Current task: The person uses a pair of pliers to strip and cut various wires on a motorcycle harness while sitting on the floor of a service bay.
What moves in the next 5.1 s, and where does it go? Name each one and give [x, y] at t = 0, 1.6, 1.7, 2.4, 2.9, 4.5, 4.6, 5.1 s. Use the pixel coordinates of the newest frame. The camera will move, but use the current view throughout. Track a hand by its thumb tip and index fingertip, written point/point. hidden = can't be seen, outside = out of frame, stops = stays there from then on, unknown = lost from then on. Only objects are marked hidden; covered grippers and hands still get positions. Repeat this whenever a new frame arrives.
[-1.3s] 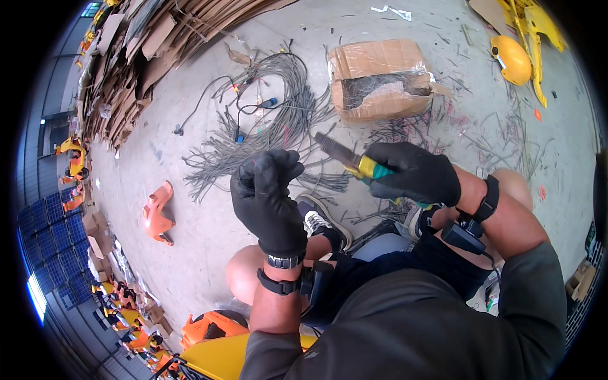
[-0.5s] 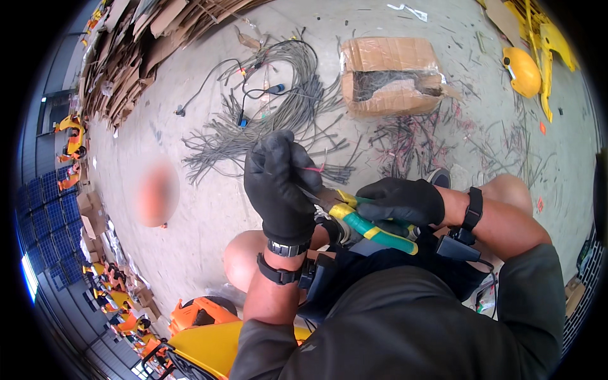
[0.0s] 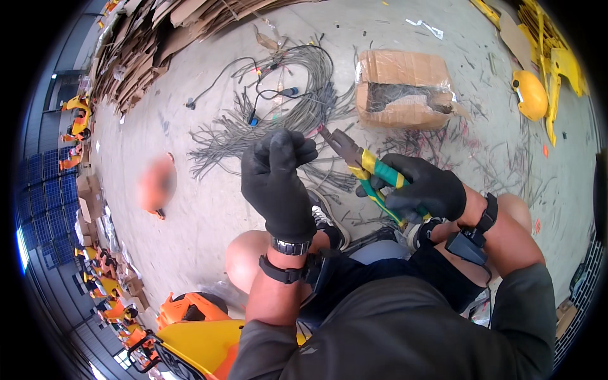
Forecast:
green and yellow pliers: [366, 167] [368, 155] [367, 154] [360, 169] [362, 172] [397, 118] [400, 118] [409, 107]
short thin red wire: [316, 132] [325, 130] [327, 131] [339, 147] [336, 145] [343, 110] [346, 109] [355, 90]
left hand: [278, 137]/[285, 135] [318, 142]/[326, 139] [318, 141]/[327, 139] [314, 141]/[328, 143] [314, 144]/[326, 144] [329, 132]/[335, 130] [331, 133]/[337, 131] [332, 135]/[346, 138]
right hand: [386, 203]/[376, 185] [382, 185]/[383, 164] [382, 186]/[383, 165] [387, 202]/[375, 176] [393, 213]/[375, 186] [411, 148]/[414, 127] [413, 146]/[416, 127] [419, 142]/[423, 114]

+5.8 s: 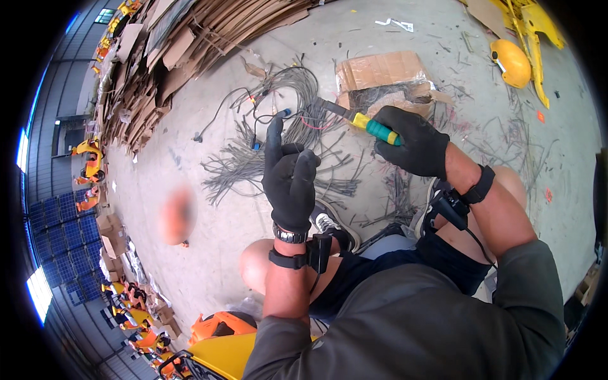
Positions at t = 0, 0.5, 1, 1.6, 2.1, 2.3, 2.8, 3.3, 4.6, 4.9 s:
green and yellow pliers: [361, 121] [358, 127] [351, 145] [352, 165] [356, 163] [359, 148] [372, 134] [369, 158] [359, 149] [358, 152]
short thin red wire: [313, 124] [312, 132] [307, 153] [310, 171] [321, 176] [345, 193] [295, 187] [327, 179] [328, 153] [318, 151]
left hand: [306, 157]/[316, 160] [293, 166]/[307, 170] [310, 150]/[327, 160] [324, 167]/[333, 176] [334, 174]/[336, 190] [356, 185]/[352, 202] [314, 180]/[327, 193] [341, 179]/[343, 200] [335, 160]/[339, 156] [326, 159]/[331, 156]
right hand: [381, 145]/[380, 128] [379, 148]/[377, 131] [374, 165]/[367, 146] [368, 184]/[357, 161] [362, 180]/[356, 164] [363, 164]/[363, 148] [369, 149]/[373, 139] [368, 179]/[359, 164] [354, 165]/[352, 154] [352, 170]/[353, 160]

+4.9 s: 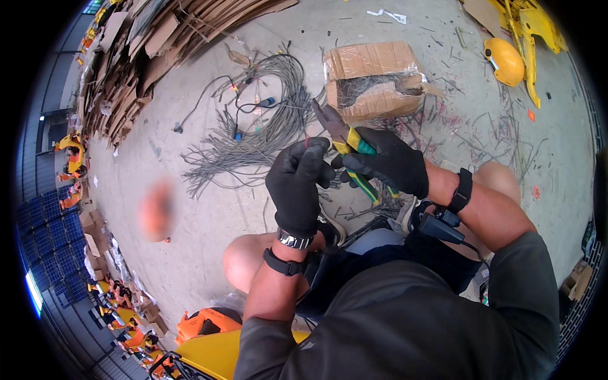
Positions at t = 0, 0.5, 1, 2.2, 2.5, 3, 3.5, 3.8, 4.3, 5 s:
green and yellow pliers: [350, 142] [354, 140] [352, 149] [360, 159] [359, 142] [362, 134] [349, 155] [360, 128] [350, 129] [345, 142]
short thin red wire: [306, 142] [292, 139] [319, 148] [332, 167] [329, 151] [331, 146] [323, 164] [332, 132] [327, 138] [323, 143]
left hand: [315, 150]/[320, 147] [305, 148]/[310, 151] [324, 154]/[328, 157] [333, 173]/[335, 177] [329, 161]/[334, 157] [329, 160]/[336, 167] [347, 192]/[340, 205] [308, 170]/[313, 175] [323, 152]/[322, 139] [350, 183]/[347, 199]
right hand: [344, 163]/[344, 151] [361, 160]/[351, 132] [360, 168]/[348, 146] [365, 177]/[356, 157] [365, 159]/[358, 140] [364, 152]/[360, 130] [354, 174]/[354, 156] [359, 144]/[363, 128] [358, 140]/[356, 119] [351, 154]/[353, 136]

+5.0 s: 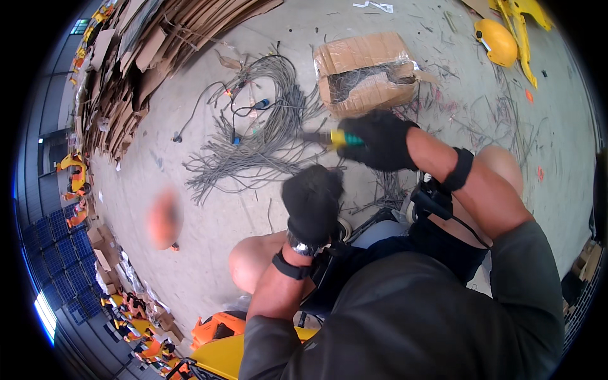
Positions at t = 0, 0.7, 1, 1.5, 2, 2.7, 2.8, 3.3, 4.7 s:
green and yellow pliers: [337, 139] [350, 140] [352, 142] [352, 140] [351, 141] [347, 150] [342, 151] [340, 139] [353, 145]
short thin red wire: [314, 142] [310, 148] [316, 149] [320, 148] [319, 150] [318, 158] [314, 159] hidden [300, 149]
left hand: [343, 179]/[342, 195] [306, 158]/[320, 168] [315, 155]/[326, 172] [320, 156]/[331, 163] [318, 159]/[329, 165] [321, 159]/[329, 171] [320, 159]/[327, 172] [332, 171]/[333, 188] [302, 156]/[311, 166]
right hand: [344, 150]/[345, 132] [356, 158]/[352, 139] [358, 164]/[353, 142] [359, 158]/[353, 138] [359, 158]/[349, 137] [353, 167]/[348, 148] [349, 168]/[345, 150] [347, 156]/[345, 140] [357, 161]/[357, 145]

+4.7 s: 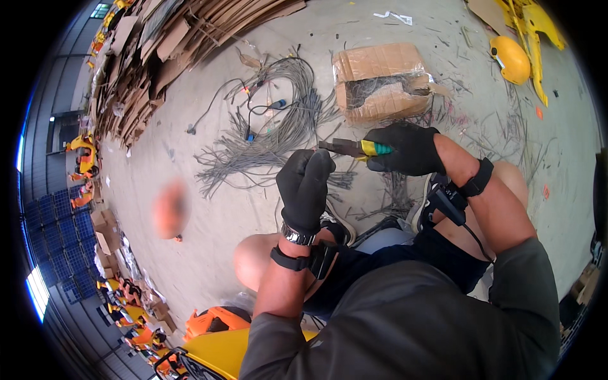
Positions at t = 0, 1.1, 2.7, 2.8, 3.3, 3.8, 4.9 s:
green and yellow pliers: [368, 149] [368, 148] [363, 146] [364, 146] [363, 145] [360, 141] [456, 78]
short thin red wire: [317, 147] [336, 155] [331, 148] [331, 148] [335, 148] [337, 155] [351, 85]
left hand: [319, 154]/[326, 165] [344, 160]/[344, 171] [331, 156]/[340, 161] [331, 156]/[340, 161] [334, 158]/[340, 164] [345, 166]/[347, 181] [356, 89]/[348, 93]
right hand: [370, 164]/[371, 149] [375, 165]/[368, 150] [368, 161]/[367, 145] [368, 160]/[367, 145] [369, 159]/[364, 143] [364, 157]/[365, 140] [451, 93]/[454, 72]

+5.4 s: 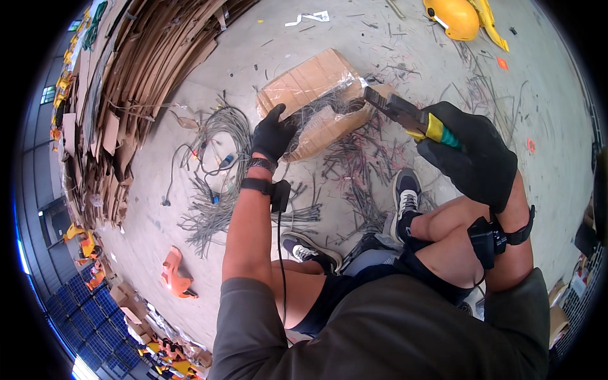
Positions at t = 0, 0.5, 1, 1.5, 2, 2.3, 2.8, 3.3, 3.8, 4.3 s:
green and yellow pliers: [431, 128] [377, 134] [287, 218] [286, 203] [300, 182] [302, 191] [299, 206] [268, 218] [267, 219] [269, 211]
left hand: [291, 124]/[282, 107] [199, 136]/[250, 127] [176, 250]/[210, 215] [182, 251]/[203, 229] [194, 243]/[198, 220] [184, 245]/[207, 219] [242, 242]/[240, 215] [278, 267]/[257, 221] [292, 256]/[278, 219] [286, 256]/[257, 220]
right hand: [425, 149]/[425, 115] [376, 161]/[373, 124] [293, 243]/[287, 205] [284, 219]/[285, 201] [298, 202]/[302, 183] [300, 208]/[306, 192] [298, 229]/[304, 202] [277, 251]/[272, 223] [282, 248]/[275, 222] [276, 241]/[268, 217]

